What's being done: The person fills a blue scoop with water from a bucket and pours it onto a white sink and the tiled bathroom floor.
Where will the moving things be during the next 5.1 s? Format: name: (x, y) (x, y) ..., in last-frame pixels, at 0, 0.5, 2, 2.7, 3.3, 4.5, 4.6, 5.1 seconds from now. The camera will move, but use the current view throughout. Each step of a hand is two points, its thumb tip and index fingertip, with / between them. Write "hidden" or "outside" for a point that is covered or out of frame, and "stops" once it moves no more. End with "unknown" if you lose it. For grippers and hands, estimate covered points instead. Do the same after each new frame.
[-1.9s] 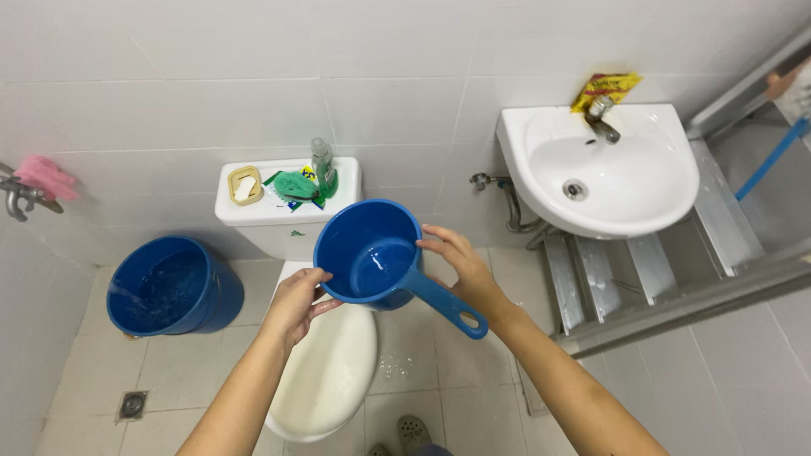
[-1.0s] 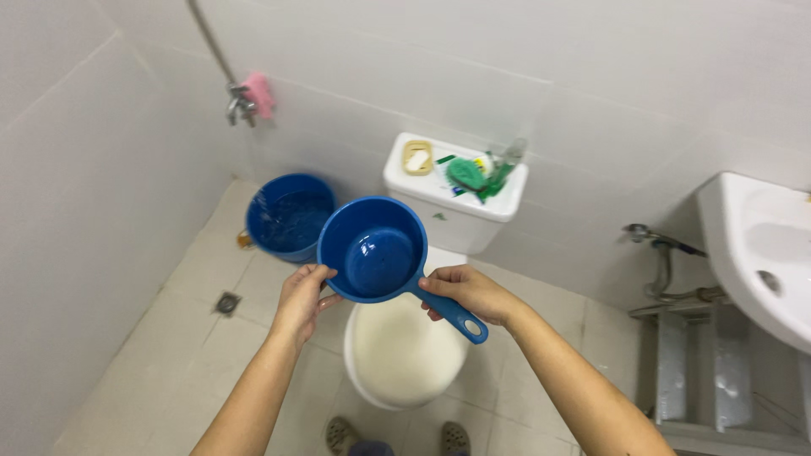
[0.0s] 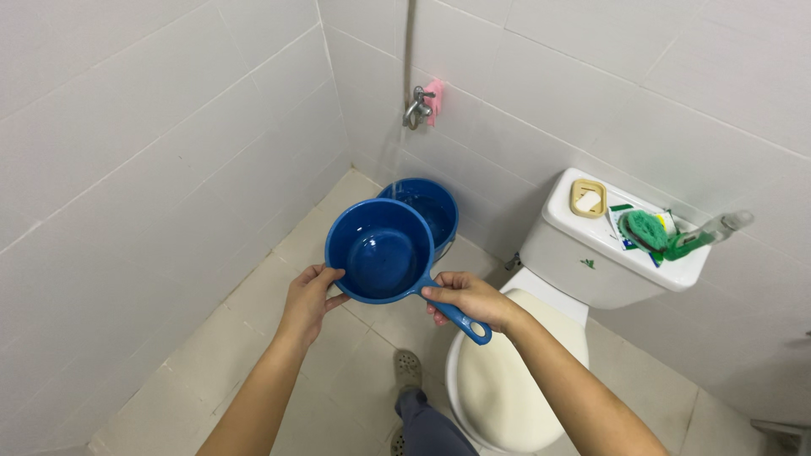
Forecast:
blue plastic scoop with handle: (384, 255) (378, 183) (428, 205) (427, 228) (418, 231) (424, 197) (423, 199) (430, 232)
left hand: (338, 269)/(340, 271) (337, 194)/(338, 197) (333, 183)/(337, 185) (340, 210)/(344, 213) (338, 201)/(342, 204) (387, 202)/(377, 207) (393, 207)/(390, 215) (395, 240)/(393, 244)
right hand: (424, 288)/(429, 299) (413, 208)/(421, 223) (427, 235)/(439, 232) (427, 254)/(437, 247) (428, 240)/(424, 257) (445, 207)/(441, 227) (445, 210)/(441, 229) (456, 252)/(457, 276)

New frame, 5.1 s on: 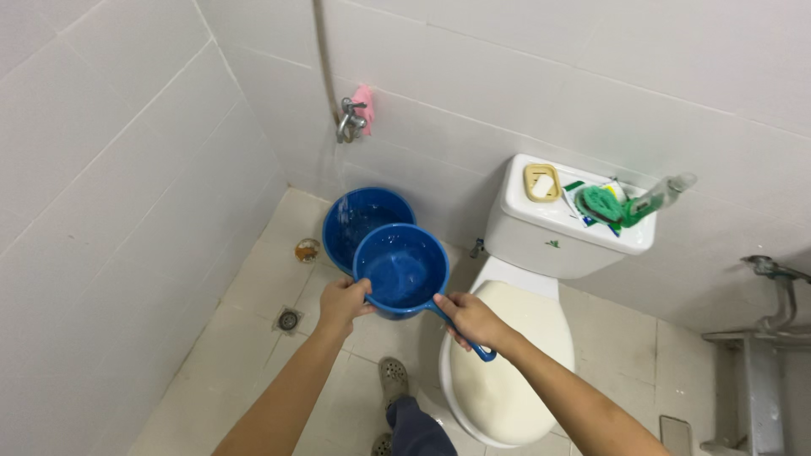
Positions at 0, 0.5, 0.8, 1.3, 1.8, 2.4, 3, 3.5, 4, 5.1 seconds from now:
blue plastic scoop with handle: (404, 272) (443, 303) (504, 330) (644, 402) outside outside outside outside outside outside
left hand: (368, 286)/(367, 289) (408, 311)/(406, 316) (460, 332)/(456, 332) (592, 392)/(585, 392) (668, 421)/(664, 427) (789, 439)/(780, 440) outside outside outside outside
right hand: (437, 294)/(441, 317) (456, 318)/(457, 306) (491, 351)/(495, 346) (631, 397)/(622, 392) outside outside outside outside outside outside

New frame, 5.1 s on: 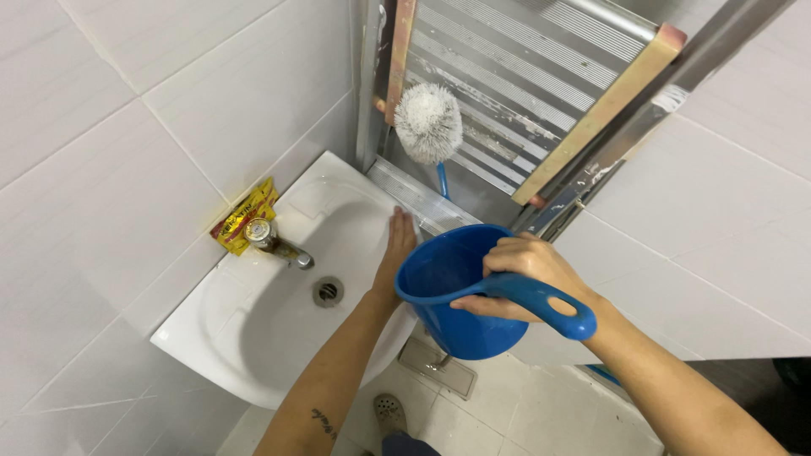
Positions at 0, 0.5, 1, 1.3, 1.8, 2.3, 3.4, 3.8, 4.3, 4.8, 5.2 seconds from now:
blue plastic scoop with handle: (470, 291) (430, 245) (392, 253) (378, 251) (399, 297) (310, 311) (273, 417) (402, 431) (441, 392) (499, 332) (527, 340)
left hand: (431, 255)/(430, 233) (398, 246)/(398, 227) (352, 237)/(356, 216) (315, 211)/(321, 200) (243, 279)/(253, 267) (283, 296)/(285, 278) (229, 322)/(205, 321) (260, 361)/(208, 369) (375, 354)/(373, 321) (383, 359)/(367, 345) (325, 387)/(329, 365)
right hand: (460, 309)/(504, 294) (420, 265)/(461, 243) (356, 251)/(392, 223) (356, 264)/(402, 236) (379, 322)/(422, 279) (288, 342)/(314, 296) outside/(304, 406) outside/(422, 418) (391, 431)/(413, 369) (447, 357)/(461, 312) (502, 348)/(537, 330)

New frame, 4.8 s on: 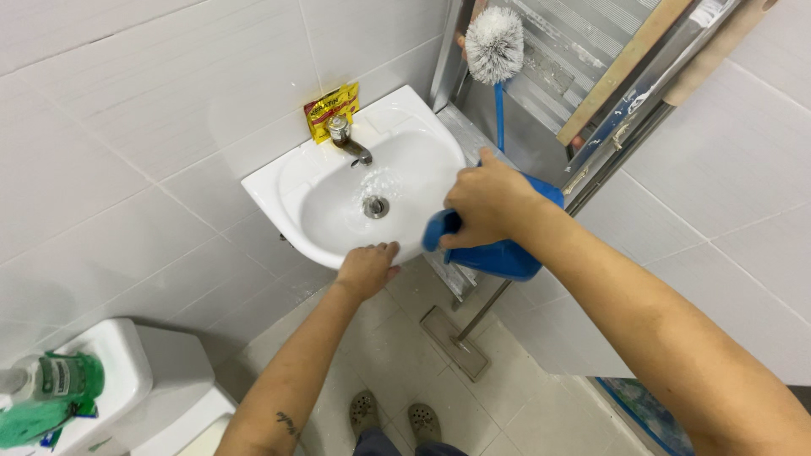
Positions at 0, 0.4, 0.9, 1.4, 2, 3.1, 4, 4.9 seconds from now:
blue plastic scoop with handle: (499, 241) (519, 244) (492, 288) (427, 340) outside outside outside outside
left hand: (399, 269)/(389, 255) (345, 267)/(353, 252) (359, 284)/(353, 280) (343, 329)/(348, 330) outside outside outside outside
right hand: (448, 247)/(471, 218) (494, 242)/(531, 239) (484, 282)/(521, 282) (423, 344)/(454, 334) outside outside outside outside

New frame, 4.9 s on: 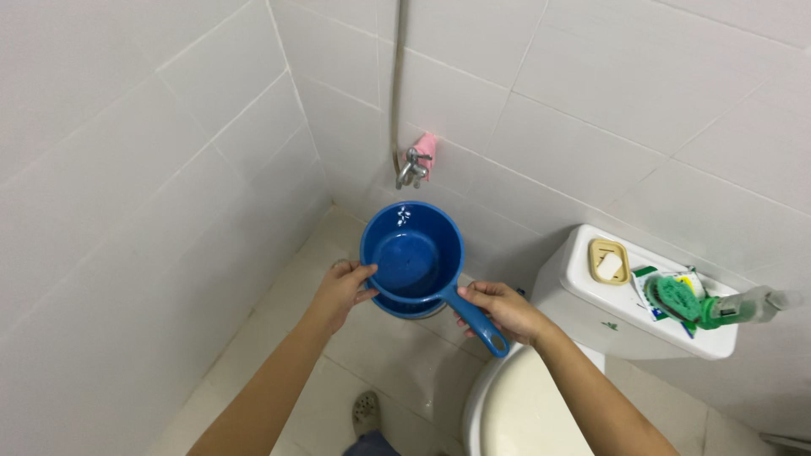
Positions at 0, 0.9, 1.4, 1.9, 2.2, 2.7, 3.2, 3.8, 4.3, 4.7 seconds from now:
blue plastic scoop with handle: (414, 256) (398, 249) (435, 262) (428, 270) (431, 281) (418, 284) (418, 279) (437, 267) (459, 284) (471, 311)
left hand: (372, 264)/(369, 269) (353, 248)/(355, 249) (349, 261)/(352, 262) (349, 274)/(353, 275) (347, 276)/(352, 275) (348, 275)/(352, 274) (359, 258)/(364, 257) (403, 276)/(398, 277) (422, 292)/(418, 292) (430, 316)/(422, 315)
right hand: (462, 288)/(457, 302) (403, 279)/(406, 291) (433, 296)/(460, 286) (437, 300)/(450, 277) (429, 308)/(452, 291) (425, 297)/(423, 311) (428, 297)/(425, 311) (449, 284)/(445, 307) (471, 310)/(470, 333) (506, 323)/(526, 313)

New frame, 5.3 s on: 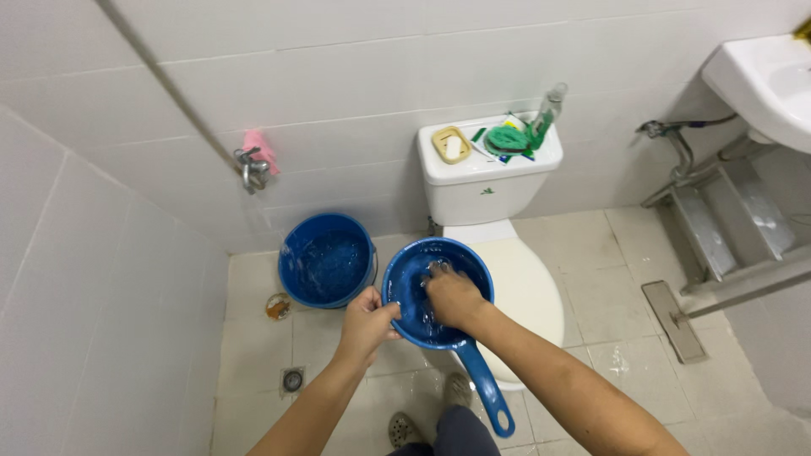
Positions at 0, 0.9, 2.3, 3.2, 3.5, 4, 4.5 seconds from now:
blue plastic scoop with handle: (437, 295) (605, 323) (604, 292) (517, 288) (507, 326) (474, 434) outside
left hand: (398, 309)/(384, 308) (556, 322)/(548, 319) (558, 299)/(549, 296) (498, 324)/(494, 330) (489, 369)/(489, 381) outside outside
right hand: (433, 307)/(428, 282) (637, 385)/(620, 359) (640, 340)/(632, 329) (548, 276)/(547, 290) (540, 331)/(541, 350) (511, 435)/(525, 435) outside

